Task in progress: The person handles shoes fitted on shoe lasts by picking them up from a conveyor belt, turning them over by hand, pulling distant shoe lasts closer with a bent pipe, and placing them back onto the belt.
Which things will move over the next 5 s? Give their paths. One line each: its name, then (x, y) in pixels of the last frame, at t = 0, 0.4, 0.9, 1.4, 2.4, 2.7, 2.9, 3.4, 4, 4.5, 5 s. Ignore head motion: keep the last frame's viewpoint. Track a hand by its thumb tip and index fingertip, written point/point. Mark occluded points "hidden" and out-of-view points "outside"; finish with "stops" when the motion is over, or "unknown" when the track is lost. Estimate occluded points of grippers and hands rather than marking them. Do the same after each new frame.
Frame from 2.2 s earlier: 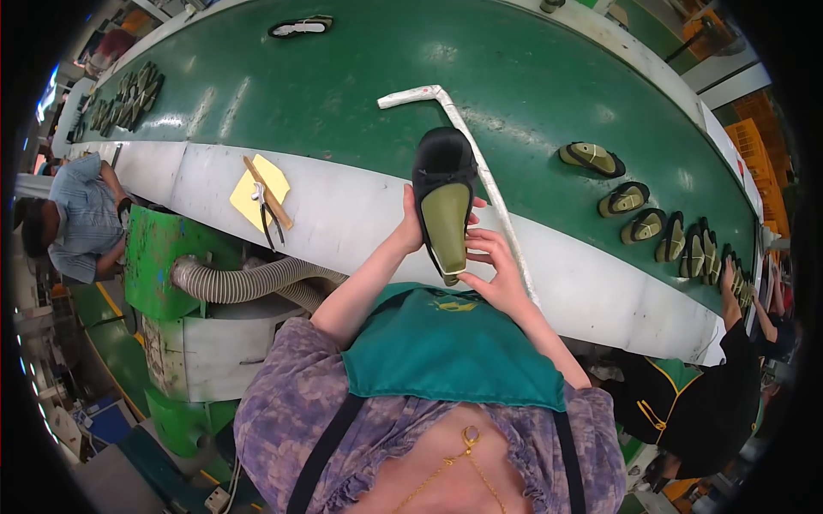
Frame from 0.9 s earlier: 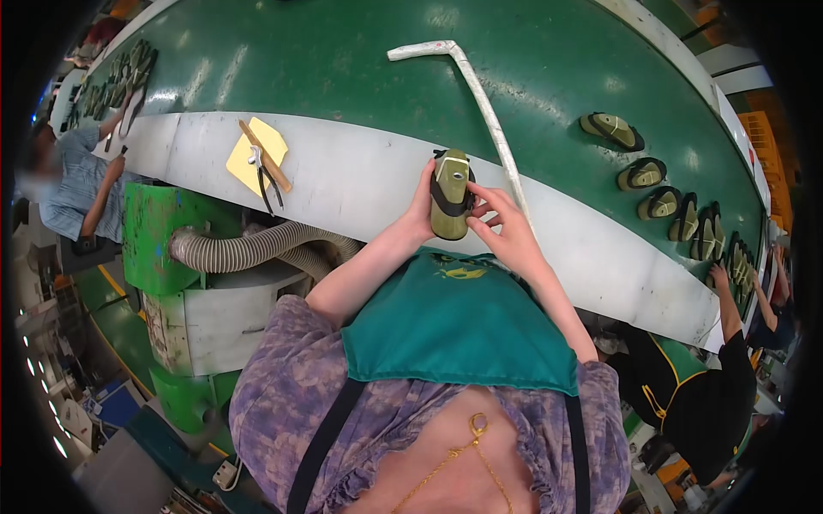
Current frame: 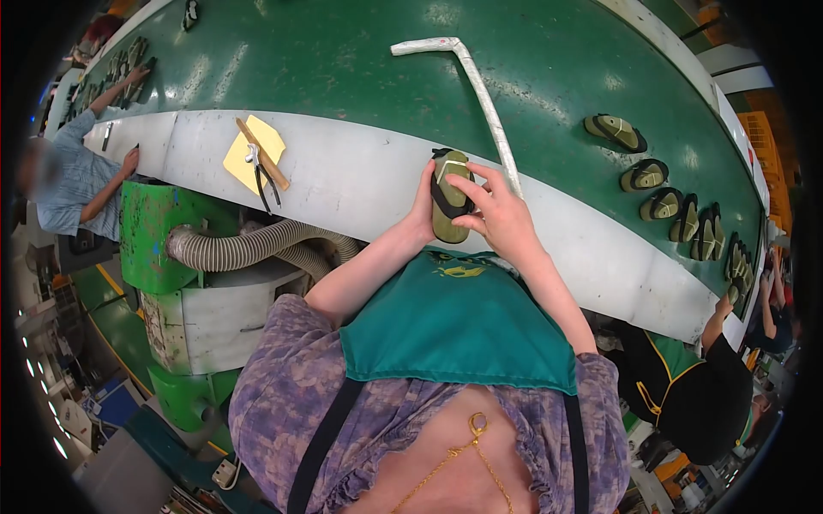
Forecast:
black shoe on olive last: (451, 195) (449, 185) (551, 126) (584, 118) stops
white bent pipe: (494, 126) (494, 126) (494, 126) (494, 126) (489, 108) (490, 111) (493, 123) (504, 154) (492, 145) stops
left hand: (429, 162)/(472, 170) (428, 150)/(468, 164) (454, 167)/(466, 171) (332, 194)/(313, 179) (361, 289)/(356, 303) (383, 278)/(376, 289) (395, 247)/(391, 253) (409, 241)/(410, 230) (405, 233)/(416, 211) (397, 239)/(409, 217) (398, 230)/(411, 212)
right hand: (457, 224)/(453, 179) (471, 218)/(484, 178) (562, 159)/(561, 149) (528, 188)/(527, 170) (525, 177)/(525, 176) (522, 178)/(520, 175) (518, 177)/(515, 172) (519, 181)/(516, 173) (531, 340)/(530, 335) (473, 316)/(467, 317) (471, 301)/(469, 301)

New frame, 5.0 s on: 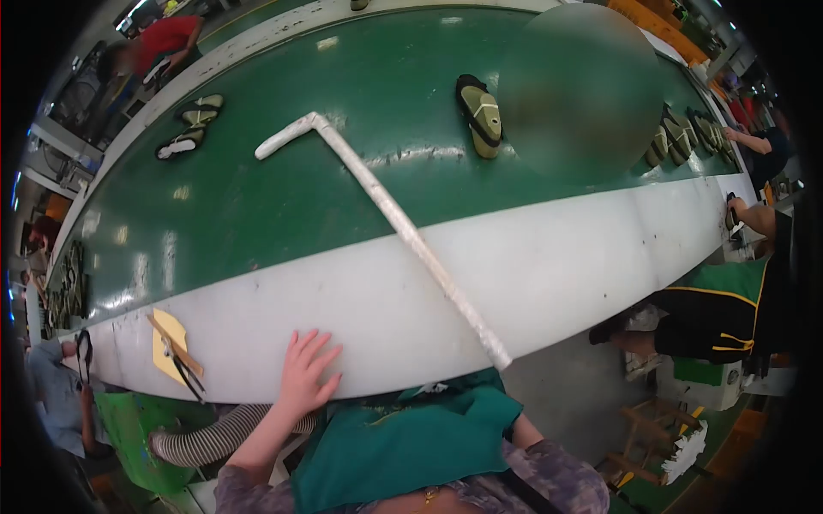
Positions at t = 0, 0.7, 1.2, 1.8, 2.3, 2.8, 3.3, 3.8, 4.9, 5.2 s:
white bent pipe: (399, 221) (399, 221) (399, 221) (399, 221) (399, 221) (373, 205) (381, 214) (375, 215) (269, 110) (245, 120)
left hand: (337, 376)/(338, 349) (303, 359)/(293, 344) (301, 355)/(296, 341) (304, 355)/(301, 339) (305, 356)/(300, 340) (291, 360)/(288, 356) outside/(211, 507) outside (268, 353)/(258, 340) (268, 354)/(260, 343)
right hand: (486, 389)/(485, 389) (549, 357)/(536, 355) (521, 336)/(511, 332) (516, 333)/(506, 331) (514, 327)/(507, 325) (434, 344)/(443, 299) (428, 333)/(437, 295) (432, 327)/(435, 294) (309, 157)/(311, 152) (282, 158)/(282, 141)

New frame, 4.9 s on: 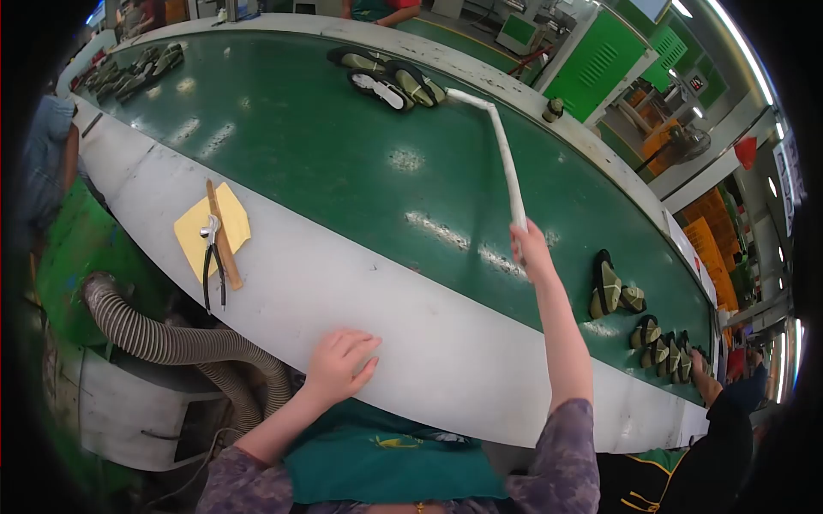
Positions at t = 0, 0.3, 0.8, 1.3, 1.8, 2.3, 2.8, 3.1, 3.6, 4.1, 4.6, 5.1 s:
white bent pipe: (507, 161) (461, 136) (502, 246) (456, 117) (424, 116) (455, 202) (461, 249) (418, 333) (421, 359) stops
black shoe on olive last: (418, 85) (414, 82) (410, 162) (424, 182) (424, 182) (424, 182) (424, 182) (424, 182) (424, 182) (427, 185) (464, 231) (465, 261)
black shoe on olive last: (381, 90) (379, 91) (345, 127) (345, 127) (345, 127) (356, 156) (378, 167) stops
black shoe on olive last: (360, 60) (360, 60) (360, 60) (360, 60) (350, 77) (333, 129) (365, 140) stops
left hand: (372, 357)/(375, 339) (367, 357)/(370, 342) (371, 360)/(376, 350) (361, 356)/(366, 346) (359, 352)/(364, 341) (358, 350)/(364, 342) (359, 352)/(366, 338) (382, 359)/(397, 343) (461, 268)/(469, 256) (432, 232)/(424, 212) (445, 232)/(468, 241) (459, 276)/(476, 245)
right hand: (512, 228)/(511, 224) (468, 197)/(473, 183) (529, 374)/(539, 340) (455, 168)/(458, 166) (464, 183)/(463, 163) (488, 298)/(498, 266) (526, 395)/(530, 358) (540, 434)/(537, 405) (459, 281)/(470, 247) (428, 224)/(459, 197) (441, 315)/(489, 256) (440, 314)/(471, 259)

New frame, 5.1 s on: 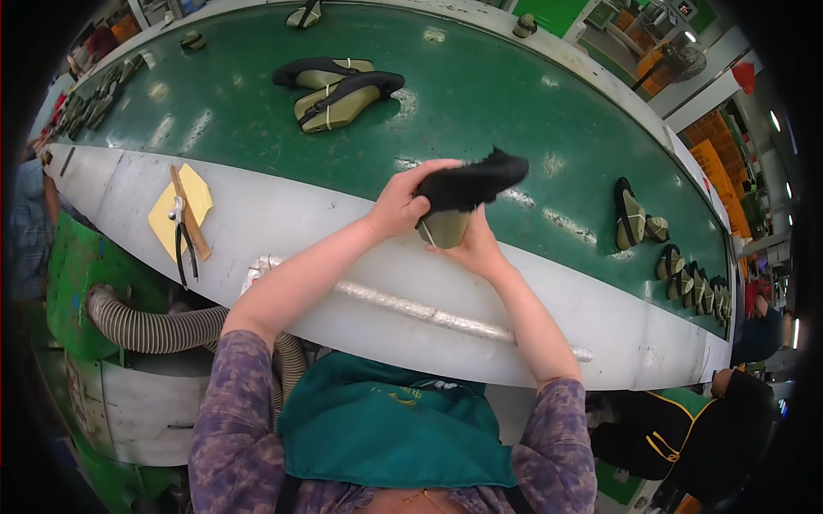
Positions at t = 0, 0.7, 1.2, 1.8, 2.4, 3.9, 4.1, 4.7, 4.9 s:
black shoe on olive last: (463, 193) (435, 188) (473, 156) (475, 163) (459, 171) hidden hidden (534, 163) (534, 163)
black shoe on olive last: (345, 102) (345, 102) (345, 102) (345, 102) (345, 102) (510, 174) (496, 180) (470, 178) (475, 177)
left hand: (430, 198)/(454, 161) (420, 154)/(455, 173) (417, 143)/(439, 144) (440, 163)/(455, 150) (394, 134)/(412, 142) (492, 241)/(474, 150) (480, 224)/(462, 165) (459, 198)/(454, 166) (458, 202)/(453, 156)
right hand: (429, 251)/(454, 181) (435, 234)/(463, 167) (508, 183)/(479, 175) (508, 186)/(474, 178) (493, 182)/(475, 180) (535, 195)/(537, 161) (524, 190)/(525, 158) (515, 191)/(506, 156) (503, 191)/(491, 162)

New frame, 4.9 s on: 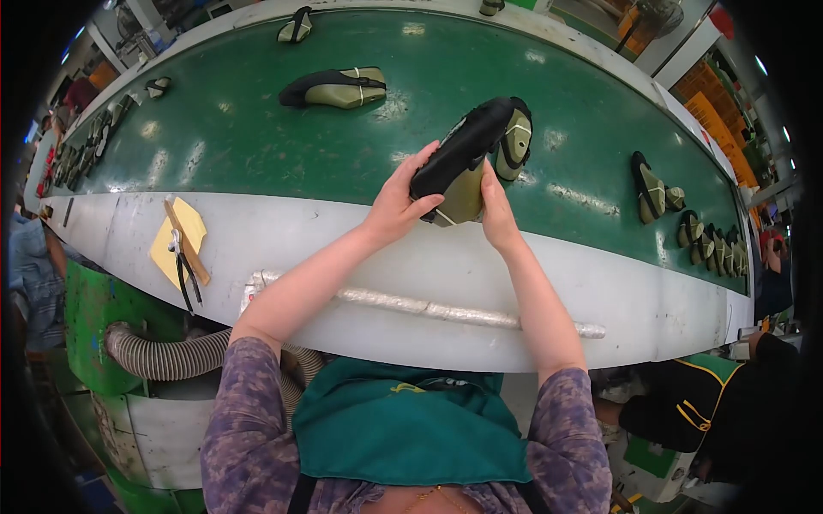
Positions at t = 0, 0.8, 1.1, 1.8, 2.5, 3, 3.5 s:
black shoe on olive last: (460, 163) (427, 171) (446, 156) (505, 142) stops
black shoe on olive last: (334, 89) (334, 89) (334, 89) (334, 89) (365, 104) (423, 151) (444, 170)
left hand: (440, 192)/(428, 145) (398, 150)/(426, 158) (409, 146)/(411, 144) (407, 156)/(409, 151) (392, 152)/(375, 149) (403, 148)/(427, 151) (413, 195)/(421, 147)
right hand: (486, 173)/(473, 145) (448, 195)/(450, 149) (475, 161)/(459, 162) (392, 132)/(409, 79) (375, 132)/(395, 81) (429, 184)/(455, 148) (424, 245)/(444, 161)

